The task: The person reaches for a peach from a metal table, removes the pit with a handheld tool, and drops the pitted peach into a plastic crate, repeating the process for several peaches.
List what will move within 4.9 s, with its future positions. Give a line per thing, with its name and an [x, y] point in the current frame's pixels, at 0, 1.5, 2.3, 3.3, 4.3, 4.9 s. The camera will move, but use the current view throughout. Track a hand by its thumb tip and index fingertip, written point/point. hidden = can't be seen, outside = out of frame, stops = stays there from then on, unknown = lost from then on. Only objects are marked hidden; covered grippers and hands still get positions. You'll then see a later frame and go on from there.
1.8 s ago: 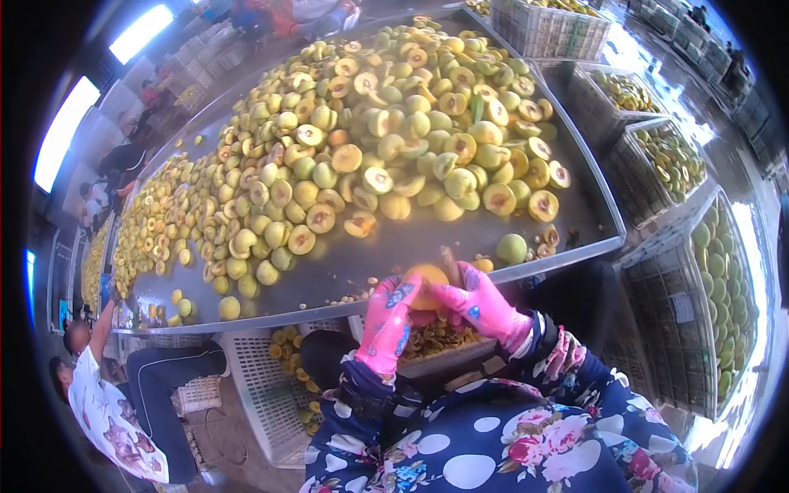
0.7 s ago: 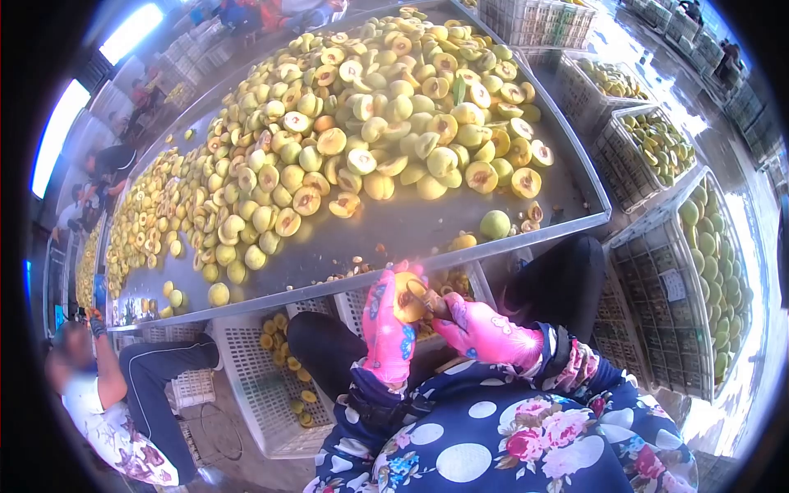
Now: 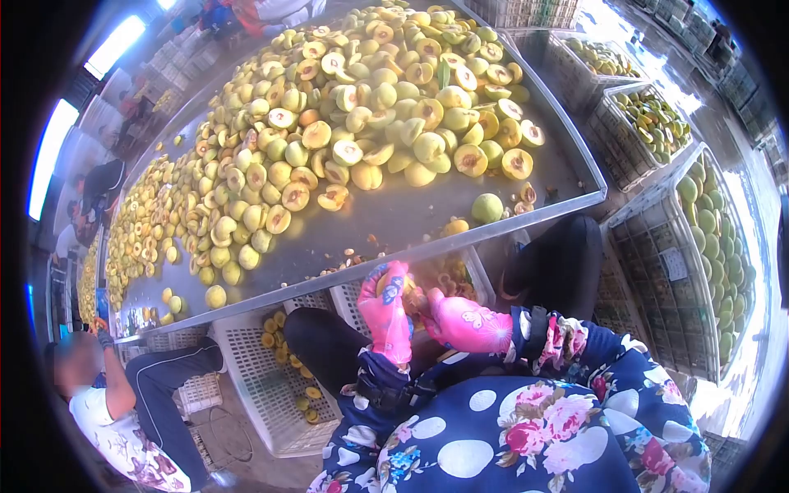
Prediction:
handheld pitting tool: [420, 299] [405, 320] [436, 315] [416, 286] stops
yellow peach half: [408, 292] [396, 311] hidden hidden hidden hidden
yellow peach half: [333, 197] [333, 197] [333, 197] [385, 265] [398, 277] [401, 276]
left hand: [395, 268]/[394, 267] [396, 290]/[399, 288] [261, 291]/[256, 293] [369, 254]/[382, 234] [382, 267]/[387, 251] [389, 273]/[388, 255]
right hand: [427, 325]/[431, 313] [412, 337]/[433, 346] [435, 331]/[446, 331] [422, 313]/[425, 311] [427, 316]/[427, 314] [425, 316]/[422, 306]

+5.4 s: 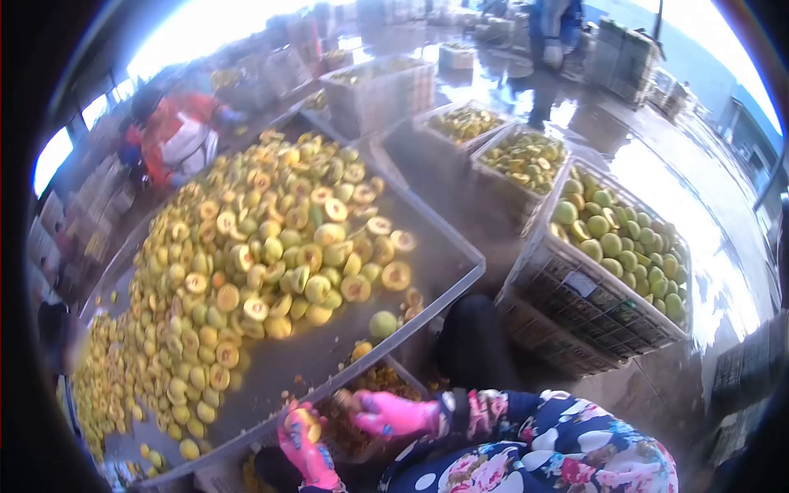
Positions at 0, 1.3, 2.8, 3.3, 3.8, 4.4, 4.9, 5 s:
handheld pitting tool: [346, 402] [374, 394] [342, 433] [355, 434] [364, 433] [357, 443] [375, 413] [375, 415]
yellow peach half: [219, 376] [219, 376] [318, 433] [335, 434] [349, 429] [354, 425] hidden hidden
left hand: [296, 416]/[291, 403] [339, 429]/[324, 416] [288, 425]/[310, 405] [308, 424]/[328, 411] [331, 417]/[339, 412] [333, 416]/[347, 409] [208, 440]/[199, 444] [202, 417]/[200, 423]
right hand: [352, 417]/[355, 416] [374, 408]/[378, 407] [356, 450]/[358, 437] [370, 447]/[372, 435] [376, 444]/[381, 437] [373, 451]/[382, 461] [378, 423]/[391, 418] [379, 426]/[391, 419]

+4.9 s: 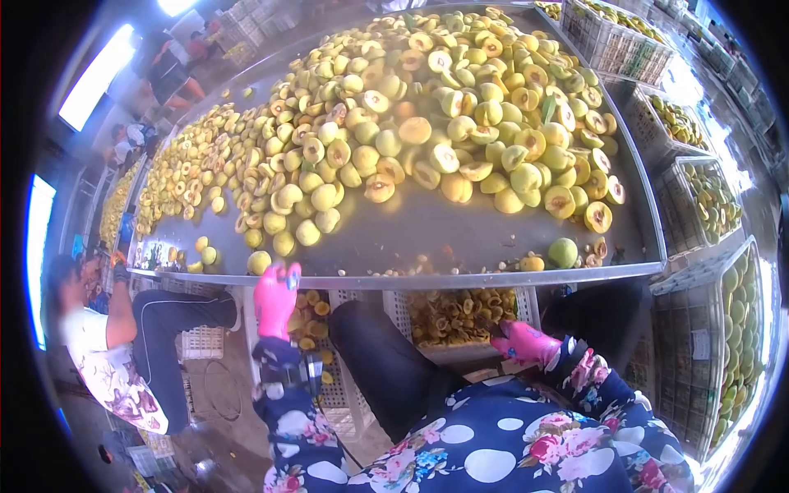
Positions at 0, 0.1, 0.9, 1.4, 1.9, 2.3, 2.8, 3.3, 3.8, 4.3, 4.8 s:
handheld pitting tool: [496, 330] [494, 332] [476, 319] [487, 327] [481, 335] [481, 348] [482, 337] [489, 329] [480, 330] [498, 306] [513, 287]
yellow-green peach half: [328, 221] [328, 221] [432, 300] [466, 315] [474, 318] [473, 322] [348, 316] hidden hidden hidden hidden
yellow peach half: [324, 197] [324, 197] [324, 197] [324, 197] [324, 197] [324, 197] [324, 197] [334, 218] [347, 243] [461, 288] [485, 330]
left hand: [298, 267]/[282, 265] [308, 239]/[297, 243] [413, 273]/[442, 273] [450, 292]/[475, 288] [471, 297]/[480, 299] [466, 299]/[480, 304] [326, 297]/[348, 292] [352, 187]/[338, 199] [323, 235]/[345, 217] [428, 275]/[460, 250] [477, 286]/[505, 293]
right hand: [493, 342]/[505, 345] [491, 346]/[502, 345] [480, 345]/[481, 336] [487, 348]/[493, 336] [485, 354]/[488, 348] [486, 365]/[491, 378] [495, 358]/[493, 367] [492, 337]/[497, 335] [486, 351]/[482, 349] [500, 336]/[490, 327] [500, 313]/[499, 288]

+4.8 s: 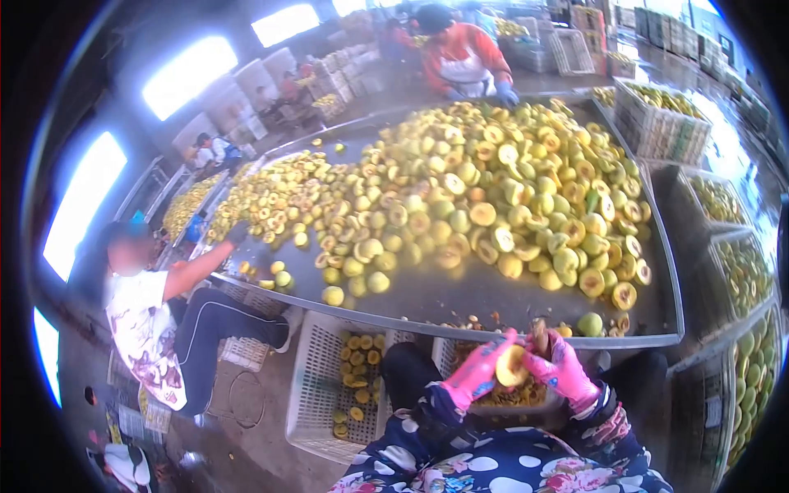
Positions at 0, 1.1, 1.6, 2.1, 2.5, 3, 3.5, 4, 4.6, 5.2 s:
handheld pitting tool: [539, 339] [536, 358] [543, 352] [520, 370] [509, 377] [499, 375] [505, 316] stops
yellow peach half: [512, 365] [492, 331] [505, 327] [483, 346] [461, 357] [451, 358] [276, 336] [418, 309] [428, 310] [430, 309]
left hand: [510, 331]/[531, 342] [473, 313]/[501, 309] [489, 309]/[511, 303] [465, 330]/[493, 323] [442, 343]/[465, 334] [436, 345]/[460, 338] [255, 337]/[268, 323] [406, 293]/[433, 290] [415, 294]/[442, 291] [418, 293]/[444, 289]
right hand: [525, 356]/[528, 340] [534, 372]/[530, 371] [542, 366]/[537, 366] [519, 385]/[514, 381] [508, 392]/[505, 386] [500, 390]/[497, 384] [502, 328]/[501, 319] [495, 325]/[493, 320] [494, 326]/[490, 320] [492, 327]/[486, 323]

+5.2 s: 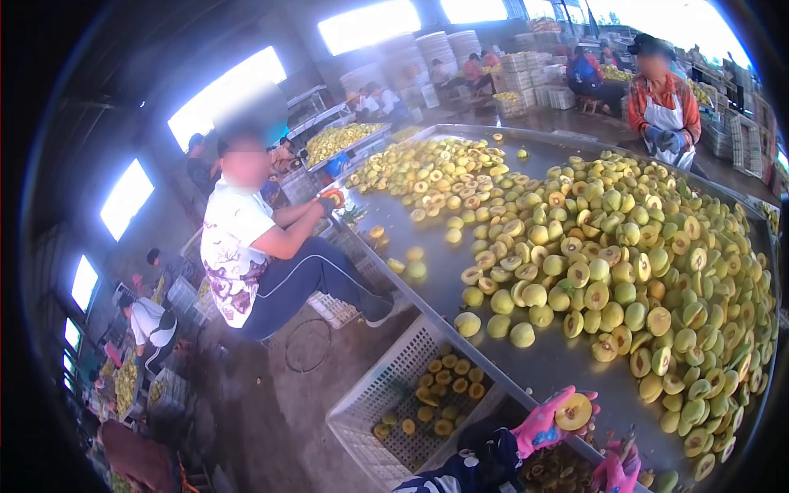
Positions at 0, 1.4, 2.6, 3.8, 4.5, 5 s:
handheld pitting tool: [626, 445] [535, 284] outside [465, 471] hidden hidden
yellow peach half: [572, 412] [575, 404] [578, 403] [577, 402] [578, 431] [585, 458]
left hand: [570, 388]/[595, 395] [568, 381]/[591, 387] [572, 378]/[596, 386] [573, 381]/[599, 385] [578, 409]/[601, 417] [590, 436]/[609, 443]
right hand: [609, 456]/[606, 448] [557, 278]/[525, 306] outside outside/[468, 471] unknown

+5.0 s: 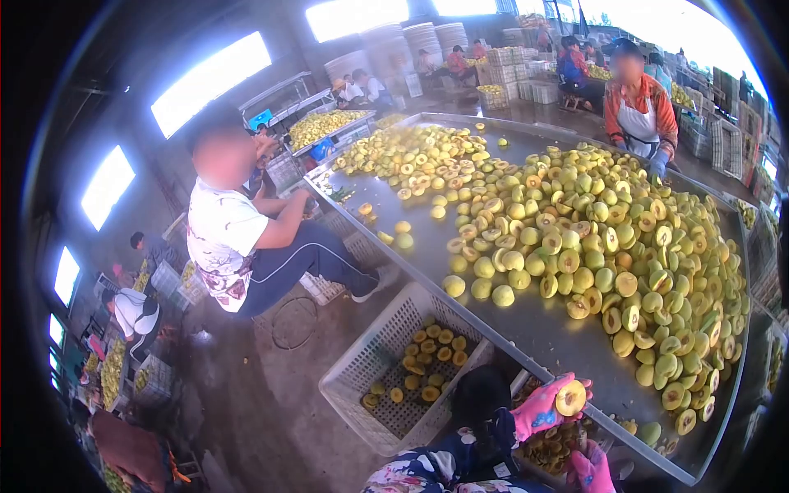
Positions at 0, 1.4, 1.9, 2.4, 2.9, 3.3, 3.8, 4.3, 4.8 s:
handheld pitting tool: hidden [582, 452] [582, 452] [592, 454] [590, 433] [586, 430] [571, 437] [573, 453] [590, 446]
yellow peach half: [570, 397] [565, 403] [559, 405] [573, 415] [579, 414] [581, 416] [578, 430] [575, 438] hidden
left hand: [571, 375]/[589, 383] [565, 381]/[579, 386] [559, 380]/[577, 389] [576, 392]/[590, 401] [582, 389]/[595, 398] [583, 393]/[596, 400] [589, 411]/[592, 417] [582, 422]/[585, 424] [572, 404]/[572, 399]

